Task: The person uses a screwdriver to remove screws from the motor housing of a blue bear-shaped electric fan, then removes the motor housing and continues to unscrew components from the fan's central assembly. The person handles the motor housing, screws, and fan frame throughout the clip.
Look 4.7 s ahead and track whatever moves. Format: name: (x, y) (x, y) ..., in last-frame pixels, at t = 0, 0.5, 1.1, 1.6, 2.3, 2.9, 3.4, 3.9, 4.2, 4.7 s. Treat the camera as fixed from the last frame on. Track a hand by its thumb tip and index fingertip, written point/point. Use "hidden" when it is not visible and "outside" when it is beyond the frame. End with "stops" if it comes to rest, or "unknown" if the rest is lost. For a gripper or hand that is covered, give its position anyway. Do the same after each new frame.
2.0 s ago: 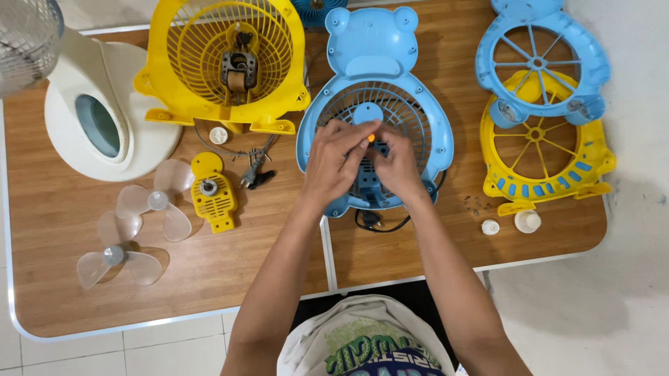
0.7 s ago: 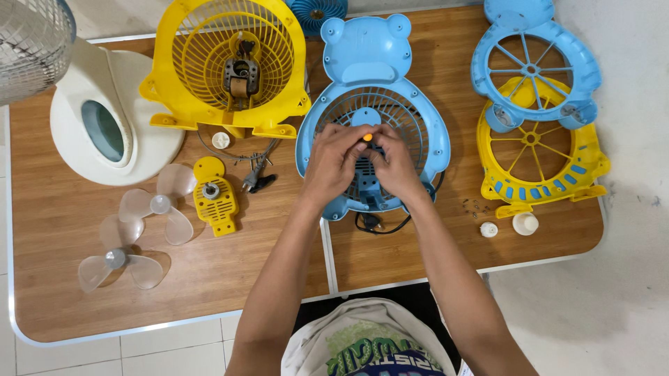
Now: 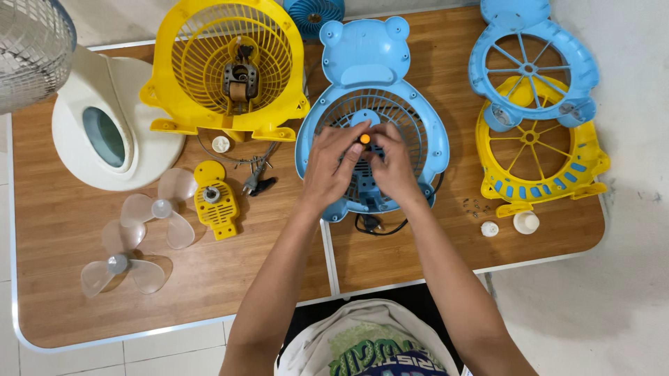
left hand: (361, 146)/(367, 124) (371, 152)/(361, 134) (374, 157)/(359, 140) (366, 147)/(371, 129) (367, 145)/(373, 128) (364, 145)/(370, 126) (370, 148)/(356, 138) (361, 144)/(357, 129) (362, 148)/(359, 122) (372, 150)/(358, 134)

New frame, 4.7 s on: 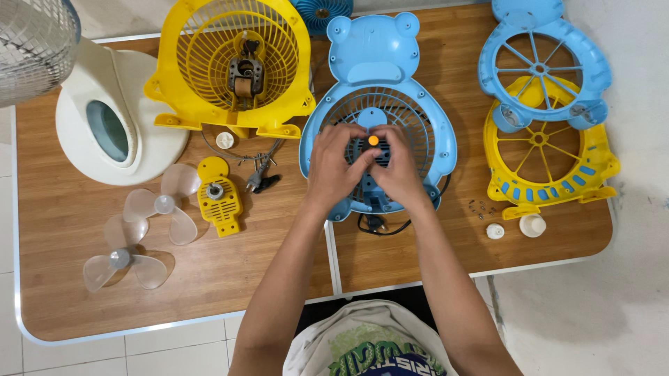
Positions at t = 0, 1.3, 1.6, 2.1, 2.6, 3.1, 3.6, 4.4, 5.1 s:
orange and black screwdriver: (373, 142) (372, 139) (371, 140) (372, 138) (383, 131) (379, 134) (377, 138) (399, 137) (455, 153)
left hand: (379, 152)/(365, 135) (372, 149)/(369, 130) (376, 153)/(363, 130) (375, 149)/(365, 132) (387, 138)/(376, 122) (385, 138)/(373, 127) (382, 143)/(371, 133) (405, 141)/(392, 132) (460, 157)/(450, 145)
right hand: (366, 157)/(371, 137) (371, 154)/(367, 137) (372, 156)/(367, 140) (385, 158)/(375, 133) (386, 163)/(388, 140) (397, 164)/(391, 153) (381, 167)/(391, 162) (442, 156)/(438, 143) (457, 179)/(462, 179)

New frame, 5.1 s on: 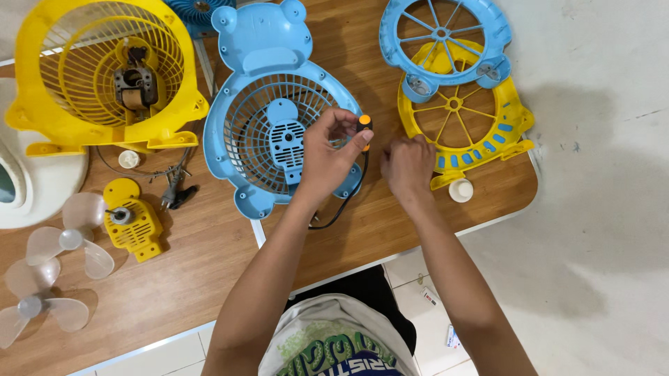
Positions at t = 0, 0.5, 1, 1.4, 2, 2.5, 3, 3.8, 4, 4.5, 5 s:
orange and black screwdriver: (365, 129) (340, 127) (290, 118) (298, 120) (308, 125) (313, 130) (310, 128) (315, 123) (316, 126) (310, 123) (305, 130)
left hand: (370, 133)/(359, 123) (344, 130)/(332, 122) (292, 118)/(287, 103) (302, 127)/(296, 108) (307, 133)/(307, 114) (317, 139)/(307, 126) (307, 134)/(313, 107) (306, 131)/(305, 101) (308, 131)/(317, 112) (308, 129)/(309, 105) (319, 135)/(301, 122)
right hand: (386, 155)/(391, 154) (385, 150)/(391, 150) (361, 130)/(365, 109) (332, 133)/(324, 123) (317, 146)/(313, 125) (315, 137)/(314, 131) (312, 135)/(310, 125) (318, 134)/(313, 125) (320, 134)/(313, 120) (315, 133)/(312, 121) (318, 139)/(312, 125)

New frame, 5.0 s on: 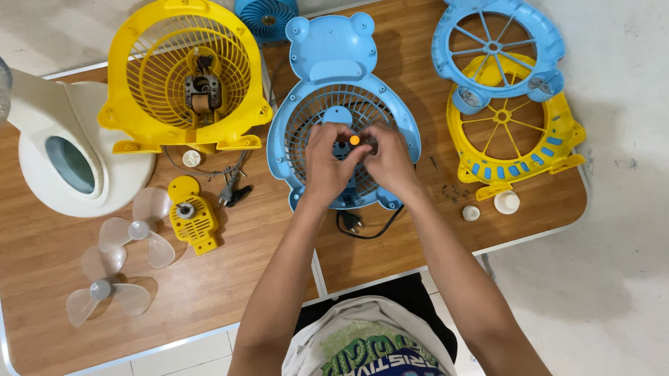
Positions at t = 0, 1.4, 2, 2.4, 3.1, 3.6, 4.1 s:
left hand: (369, 147)/(352, 133) (371, 144)/(357, 133) (367, 149)/(354, 135) (354, 143)/(371, 118) (364, 145)/(356, 122) (359, 147)/(355, 131) (364, 140)/(355, 125)

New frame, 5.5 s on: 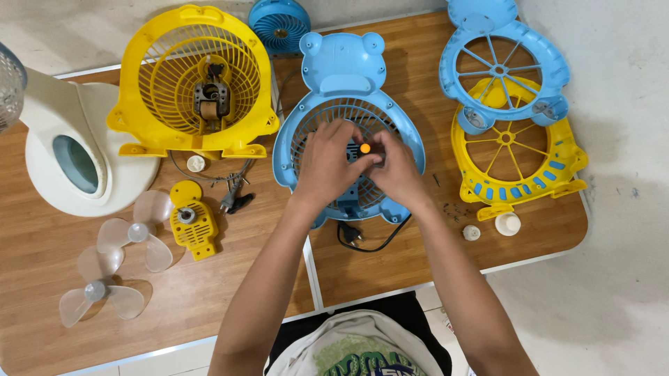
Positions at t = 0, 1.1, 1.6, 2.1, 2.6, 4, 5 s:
left hand: (374, 161)/(357, 143) (374, 160)/(364, 141) (369, 155)/(356, 136) (373, 159)/(361, 144) (374, 160)/(362, 144) (367, 160)/(365, 129) (368, 159)/(360, 140)
right hand: (364, 162)/(368, 145) (377, 159)/(370, 141) (363, 170)/(365, 151) (370, 166)/(370, 152) (369, 167)/(369, 153) (368, 161)/(364, 141) (372, 162)/(367, 142)

